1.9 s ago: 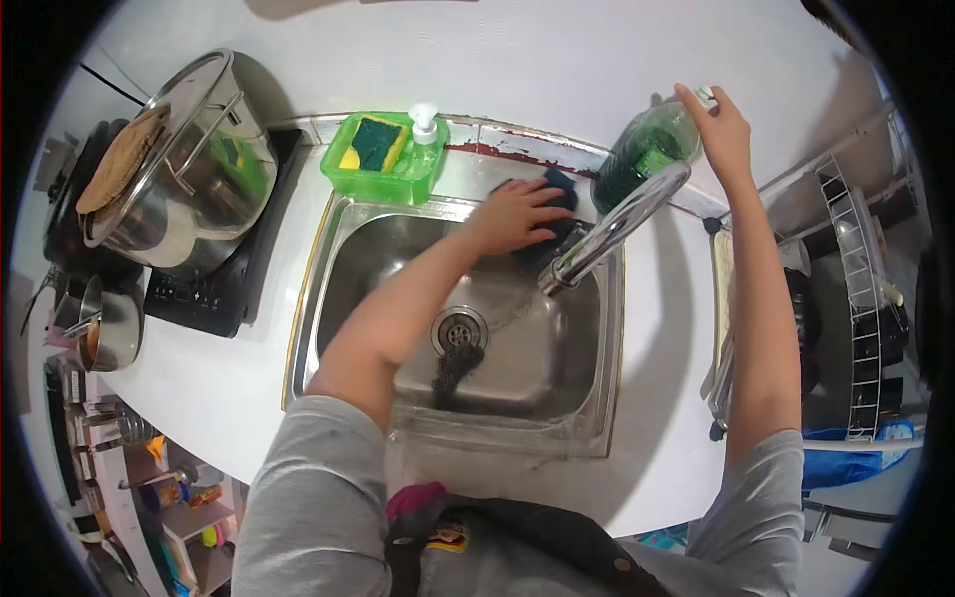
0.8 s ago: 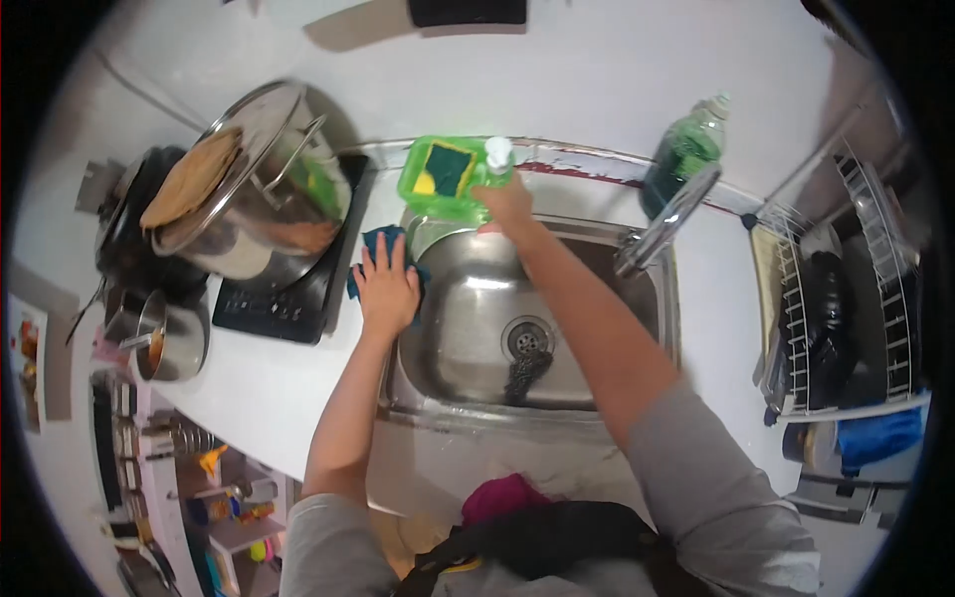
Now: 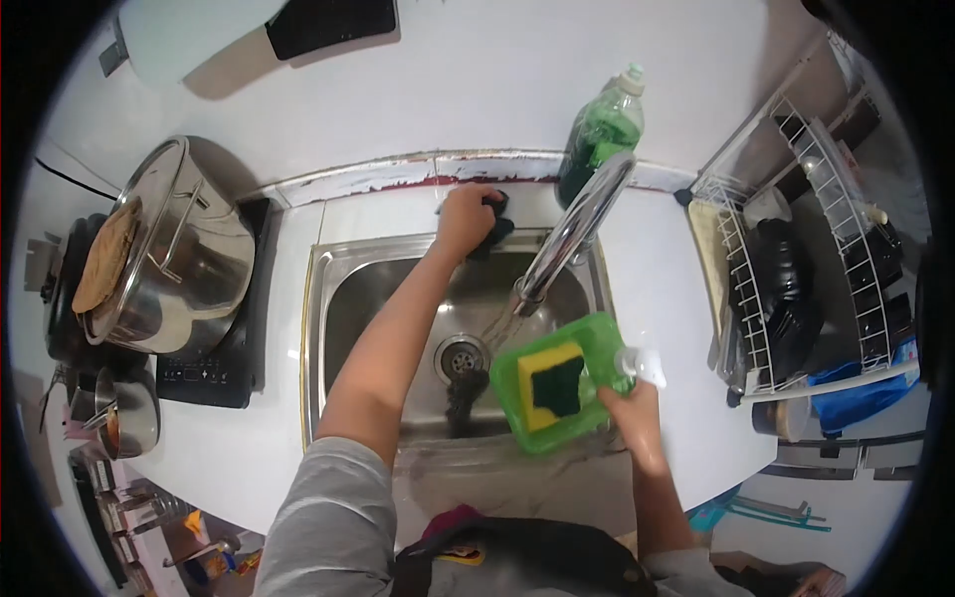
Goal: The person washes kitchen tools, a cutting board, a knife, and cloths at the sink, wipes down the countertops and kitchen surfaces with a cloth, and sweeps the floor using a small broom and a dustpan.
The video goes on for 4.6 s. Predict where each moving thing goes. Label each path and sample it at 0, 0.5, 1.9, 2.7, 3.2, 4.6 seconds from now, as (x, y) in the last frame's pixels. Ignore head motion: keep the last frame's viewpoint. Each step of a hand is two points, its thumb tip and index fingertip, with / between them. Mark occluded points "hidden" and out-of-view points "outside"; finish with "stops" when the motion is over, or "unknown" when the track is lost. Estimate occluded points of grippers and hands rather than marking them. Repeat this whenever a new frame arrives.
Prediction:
dark teal cloth: (489, 224) (460, 222) (479, 258) (459, 336) (402, 424) (568, 415)
green soap dispenser caddy with sponge: (564, 382) (559, 352) (420, 194) stops
left hand: (488, 205)/(497, 192) (467, 228)/(463, 192) (487, 281)/(478, 253) (464, 299)/(471, 289) (416, 411)/(405, 407) (598, 379)/(593, 365)
right hand: (606, 389)/(612, 361) (595, 365)/(603, 341) (509, 304)/(501, 328) (452, 318)/(464, 320) (460, 308)/(467, 325) (453, 314)/(456, 314)

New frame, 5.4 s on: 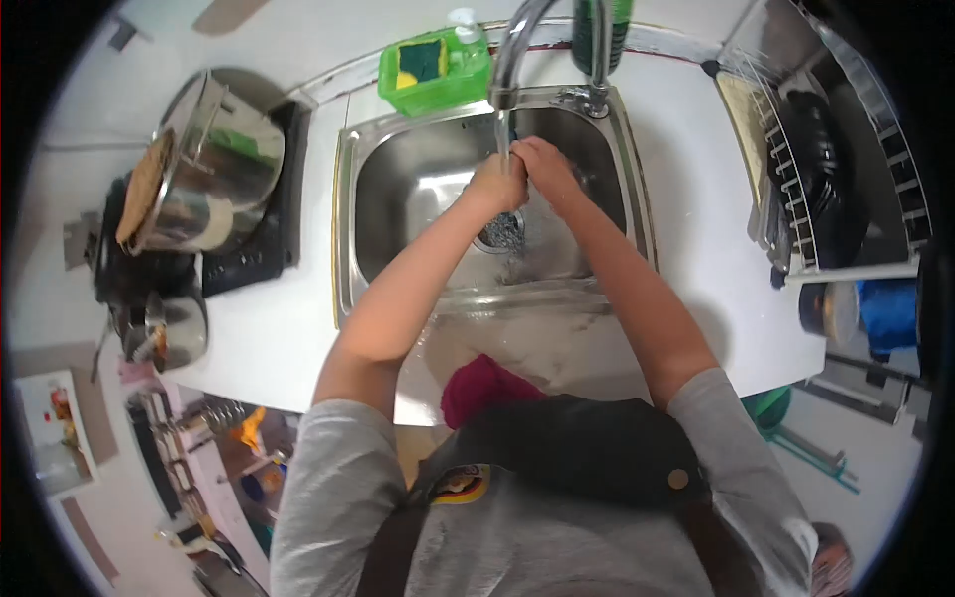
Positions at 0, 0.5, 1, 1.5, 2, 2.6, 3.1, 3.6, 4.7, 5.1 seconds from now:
dark teal cloth: (570, 222) (552, 196) (508, 218) (527, 165) (517, 172) (510, 185) (528, 199) (512, 189) (458, 174) (462, 214)
left hand: (523, 195)/(519, 172) (569, 194)/(545, 191) (513, 183)/(494, 179) (508, 147)/(494, 141) (485, 162)/(515, 163) (496, 149)/(494, 163) (537, 210)/(534, 190) (542, 208)/(542, 199) (524, 197)/(513, 191) (481, 225)/(464, 217)
right hand: (511, 144)/(508, 149) (512, 166)/(500, 171) (527, 147)/(528, 143) (529, 140)/(543, 124) (476, 172)/(482, 156) (503, 140)/(498, 154) (470, 139)/(475, 155) (538, 123)/(491, 132) (428, 169)/(445, 174) (445, 156)/(455, 174)

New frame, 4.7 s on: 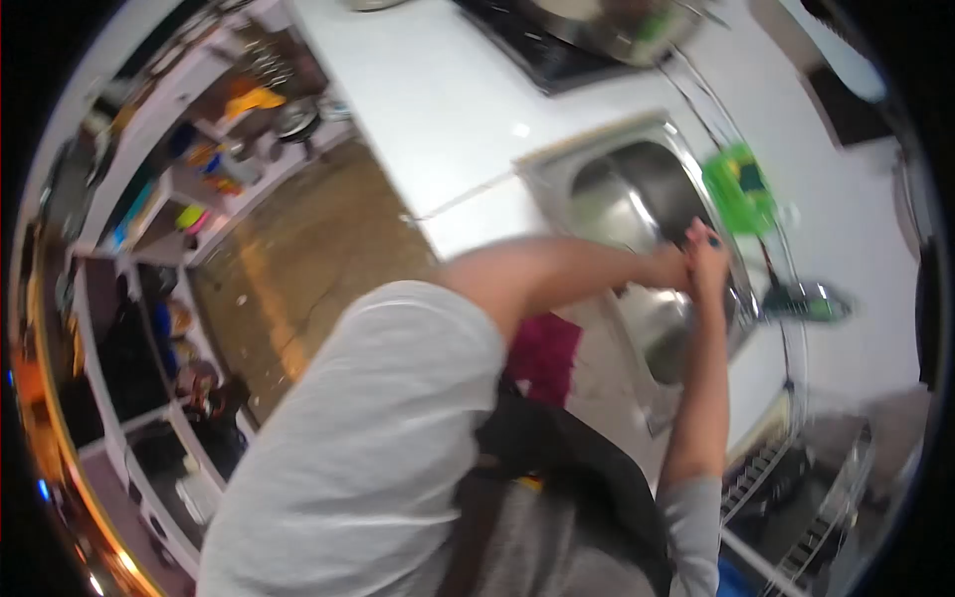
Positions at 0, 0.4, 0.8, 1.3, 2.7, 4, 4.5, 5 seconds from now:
dark teal cloth: (704, 248) (676, 259) (672, 255) (742, 280) (676, 457) stops
magenta cloth: (543, 355) (543, 355) (543, 355) (543, 355) (544, 366) (704, 301) (692, 280) (715, 299)
left hand: (687, 297)/(682, 284) (660, 273)/(656, 254) (683, 253)/(678, 247) (770, 228)/(764, 227) (590, 364)/(604, 356) (726, 305)/(735, 297) (722, 249)/(723, 272) (751, 341)/(745, 341)
right hand: (697, 220)/(690, 231) (700, 225)/(690, 238) (721, 274)/(726, 279) (729, 267)/(737, 253) (681, 434)/(690, 426) (743, 336)/(739, 311) (687, 287)/(692, 300) (746, 258)/(734, 283)

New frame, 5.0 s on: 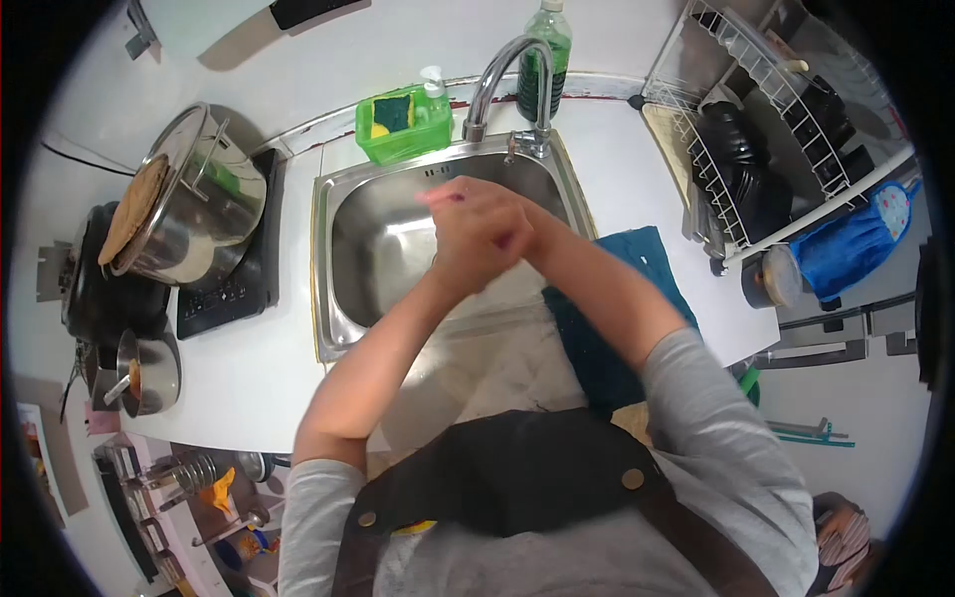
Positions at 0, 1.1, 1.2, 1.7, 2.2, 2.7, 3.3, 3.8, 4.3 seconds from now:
magenta cloth: (480, 218) (481, 219) (487, 214) (467, 227) (512, 233) (596, 361) (582, 338) stops
left hand: (512, 216)/(507, 227) (505, 278)/(514, 255) (483, 255)/(478, 228) (459, 205)/(452, 195) (454, 235)/(438, 225) (515, 437)/(524, 417) (256, 331)/(234, 289) (216, 341)/(191, 308) (214, 340)/(192, 308)
right hand: (427, 194)/(451, 213) (441, 193)/(457, 214) (457, 176)/(469, 198) (503, 206)/(496, 193) (599, 160)/(597, 159) (726, 349)/(724, 335) (700, 342)/(704, 325) (691, 348)/(694, 331) (690, 356)/(695, 341)

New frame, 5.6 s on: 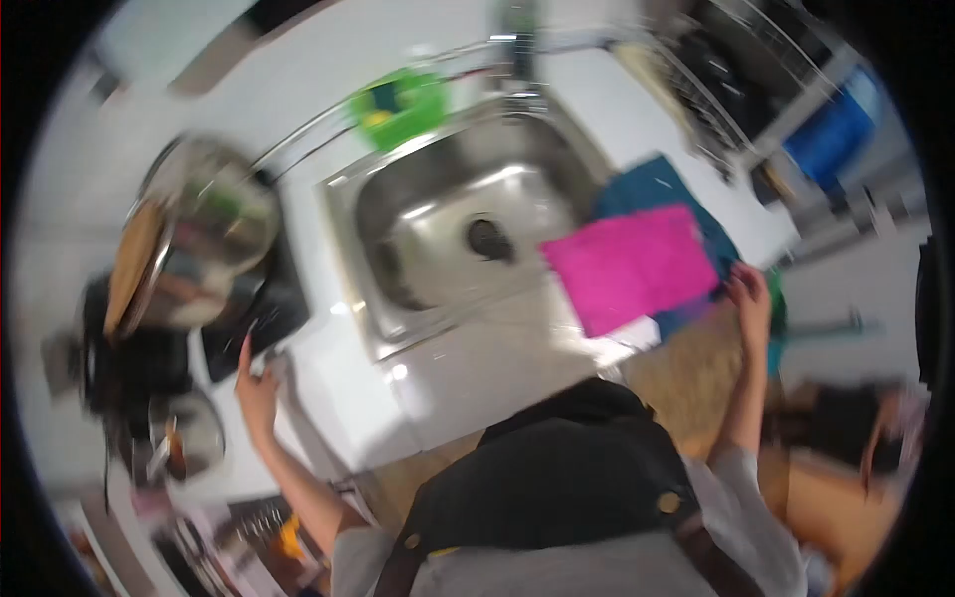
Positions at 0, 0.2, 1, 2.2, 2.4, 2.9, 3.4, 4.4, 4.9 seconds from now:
teal broom and dustpan set: (824, 327) (824, 327) (824, 327) (828, 326) (829, 331) (863, 353) (797, 474) outside outside
left hand: (268, 373)/(247, 336) (306, 357)/(298, 314) (766, 313)/(767, 288) (770, 486)/(761, 484) (785, 467)/(775, 465) (796, 491)/(791, 481) unknown
right hand: (737, 282)/(738, 266) (737, 317)/(737, 306) (771, 453)/(764, 454) (845, 316)/(846, 313) (845, 320)/(844, 317) (873, 326)/(870, 327) (757, 493)/(759, 489) outside outside

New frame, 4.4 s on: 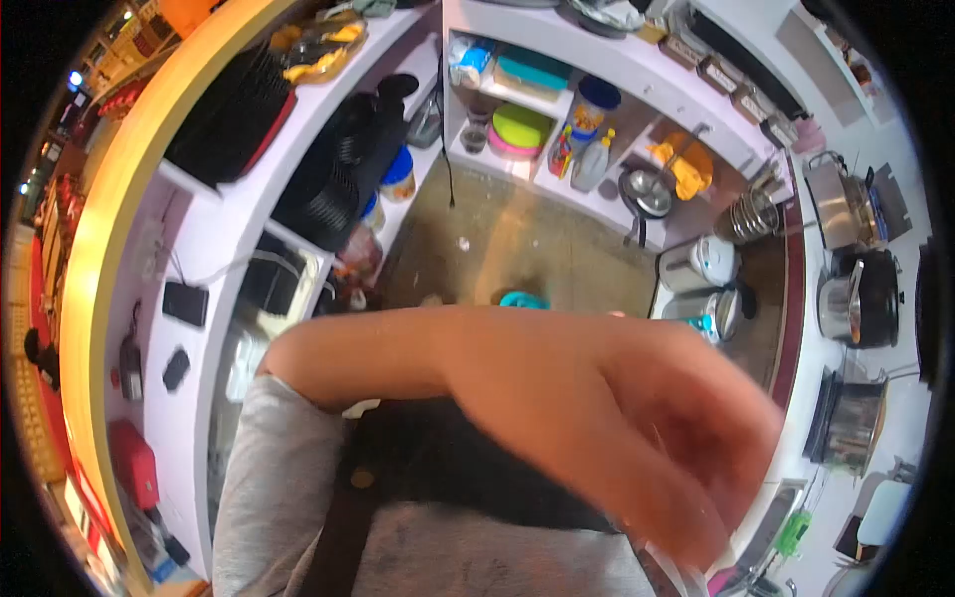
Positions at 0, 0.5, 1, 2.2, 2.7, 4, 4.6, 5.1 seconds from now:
teal broom and dustpan set: (525, 303) (564, 200) (554, 158) (539, 151) stops
grey cloth: hidden outside outside outside (588, 99) (580, 134) (574, 140) (516, 60)
left hand: (705, 515)/(699, 514) (494, 96)/(499, 104) (426, 39)/(427, 42) outside outside outside outside outside
right hand: (596, 332)/(602, 324) (600, 213)/(607, 209) (582, 174)/(587, 174) (569, 158)/(581, 157) (541, 78)/(543, 72) (555, 102)/(560, 105) (554, 111)/(558, 116) (494, 27)/(494, 29)

